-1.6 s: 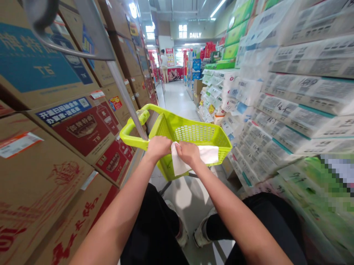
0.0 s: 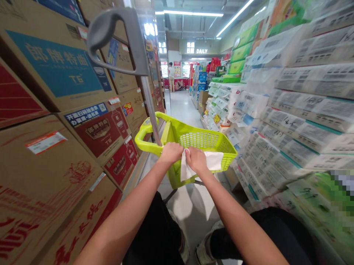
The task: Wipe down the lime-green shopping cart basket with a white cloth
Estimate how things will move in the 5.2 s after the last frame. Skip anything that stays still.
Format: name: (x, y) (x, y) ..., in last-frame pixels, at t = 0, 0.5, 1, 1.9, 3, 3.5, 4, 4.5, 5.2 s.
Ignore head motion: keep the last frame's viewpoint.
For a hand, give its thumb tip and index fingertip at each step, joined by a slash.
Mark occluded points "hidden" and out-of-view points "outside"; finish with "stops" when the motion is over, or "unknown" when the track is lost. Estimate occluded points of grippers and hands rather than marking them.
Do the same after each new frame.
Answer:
lime-green shopping cart: (188, 146) (189, 147) (185, 150) (181, 150) (183, 149) (184, 155) (200, 151) (207, 151) (204, 153)
white cloth: (199, 162) (217, 161) (225, 168) (219, 168) (224, 166) (217, 185) (212, 192) (206, 189) (210, 192)
left hand: (182, 154)/(179, 153) (184, 157)/(179, 152) (177, 160)/(172, 153) (173, 160)/(167, 154) (175, 160)/(170, 154) (162, 160)/(159, 152) unknown
right hand: (186, 150)/(188, 153) (205, 151)/(206, 156) (217, 158)/(217, 162) (212, 156)/(214, 161) (219, 155)/(222, 162) (208, 175)/(214, 181) (197, 189)/(197, 170) (191, 185)/(196, 182) (185, 186)/(194, 185)

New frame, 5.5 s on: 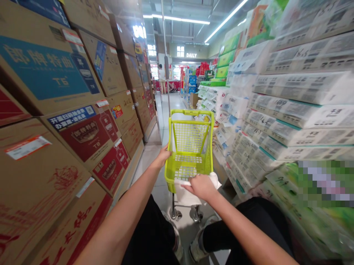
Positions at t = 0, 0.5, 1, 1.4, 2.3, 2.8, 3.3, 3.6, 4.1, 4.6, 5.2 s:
white cloth: (196, 188) (196, 184) (196, 185) (194, 185) (201, 181) (207, 151) (208, 139) (212, 155) (210, 149) (210, 144) (212, 158)
right hand: (183, 185)/(192, 185) (177, 183)/(185, 182) (173, 183)/(180, 183) (184, 184)/(189, 182) (203, 179)/(214, 169) (209, 146)/(210, 146) (208, 139)/(213, 130) (206, 157)/(207, 146) (210, 145)/(212, 145) (210, 144)/(214, 134) (214, 155)/(214, 143)

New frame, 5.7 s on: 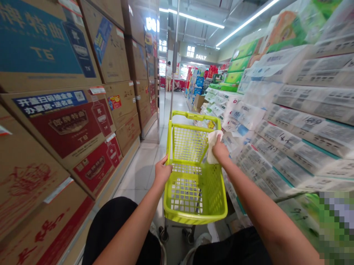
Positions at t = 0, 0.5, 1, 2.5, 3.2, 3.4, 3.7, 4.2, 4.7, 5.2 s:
white cloth: (214, 146) (218, 162) (213, 147) (220, 193) (219, 196) (219, 197) (213, 207) (213, 202) (206, 203) (204, 194)
left hand: (171, 169)/(171, 153) (176, 172)/(175, 156) (172, 170)/(172, 154) (174, 170)/(173, 154) (177, 171)/(174, 155) (176, 171)/(173, 155) (176, 171)/(173, 155) (175, 171)/(172, 155) (174, 170)/(172, 155) (169, 161)/(172, 149)
right hand: (216, 145)/(221, 134) (218, 160)/(222, 147) (213, 148)/(222, 136) (206, 220)/(207, 216) (201, 199)/(192, 196) (205, 210)/(194, 198) (222, 221)/(213, 203) (200, 218)/(204, 219) (177, 216)/(180, 214) (190, 212)/(195, 208)

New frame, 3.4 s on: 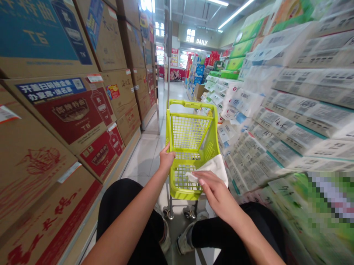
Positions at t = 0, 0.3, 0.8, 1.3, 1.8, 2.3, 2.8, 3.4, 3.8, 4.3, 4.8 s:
lime-green shopping cart: (191, 151) (190, 152) (190, 152) (190, 151) (188, 149) (192, 142) stops
white cloth: (212, 173) (208, 184) (208, 181) (202, 182) (200, 174) (193, 173) (178, 178) (182, 173) (202, 159) (199, 160) (207, 153)
left hand: (175, 156)/(172, 142) (175, 156)/(172, 142) (174, 155)/(171, 142) (173, 155)/(171, 142) (169, 147)/(171, 137) (165, 157)/(167, 150) (156, 161)/(153, 150) (176, 179)/(175, 175) (185, 182)/(185, 179) (193, 171)/(186, 164) (186, 171)/(175, 164)
right hand: (199, 184)/(190, 175) (215, 195)/(208, 181) (196, 193)/(200, 195) (176, 192)/(179, 191) (188, 189)/(192, 186) (164, 184)/(166, 178) (184, 174)/(188, 174) (194, 157)/(194, 163) (212, 137)/(216, 144) (192, 153)/(193, 152) (203, 147)/(206, 150)

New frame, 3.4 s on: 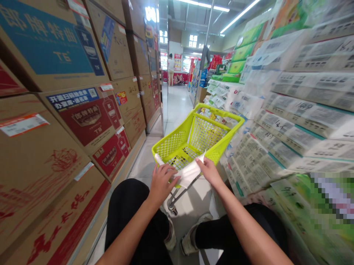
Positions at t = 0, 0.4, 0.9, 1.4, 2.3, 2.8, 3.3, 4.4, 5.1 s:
lime-green shopping cart: (196, 146) (196, 146) (196, 145) (195, 145) (196, 146) (195, 145) (192, 144) (194, 146) (189, 147)
white cloth: (185, 172) (204, 159) (200, 160) (209, 154) (202, 158) (187, 159) (223, 145) (208, 153) (232, 144)
left hand: (179, 177)/(178, 174) (187, 180)/(188, 177) (195, 170)/(188, 163) (189, 170)/(179, 163) (167, 161)/(161, 161) (168, 162)/(164, 163) (169, 160)/(161, 160) (169, 161)/(163, 162) (159, 159)/(153, 160)
right hand: (196, 157)/(196, 163) (213, 138)/(218, 145) (194, 153)/(195, 152) (205, 148)/(208, 151) (190, 147)/(199, 152) (177, 151)/(183, 154) (209, 140)/(215, 143) (195, 147)/(200, 150) (226, 136)/(227, 138)

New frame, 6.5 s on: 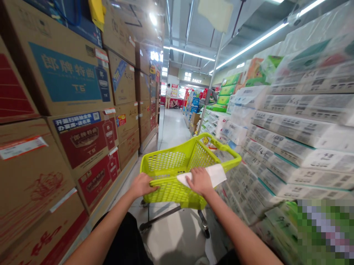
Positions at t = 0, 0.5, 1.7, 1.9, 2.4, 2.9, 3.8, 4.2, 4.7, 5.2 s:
lime-green shopping cart: (186, 172) (188, 174) (188, 168) (189, 168) (186, 168) (188, 168) (187, 166) (189, 168) (192, 167) (193, 165)
white cloth: (204, 177) (195, 183) (205, 174) (176, 182) (213, 172) (194, 179) (191, 177) (210, 175) (189, 182) (184, 178)
left hand: (158, 187)/(151, 188) (156, 187)/(148, 188) (159, 184)/(152, 182) (160, 185)/(153, 184) (157, 184)/(150, 183) (157, 184)/(150, 183) (159, 185)/(152, 184) (161, 185)/(156, 183) (164, 183)/(156, 183) (166, 181)/(161, 181)
right hand: (186, 176)/(191, 175) (185, 176)/(189, 177) (191, 169)/(193, 171) (165, 178)/(168, 178) (196, 167)/(201, 170) (187, 173)/(191, 174) (187, 172)/(189, 173) (193, 170)/(197, 172) (184, 174)/(188, 174) (172, 173)/(177, 175)

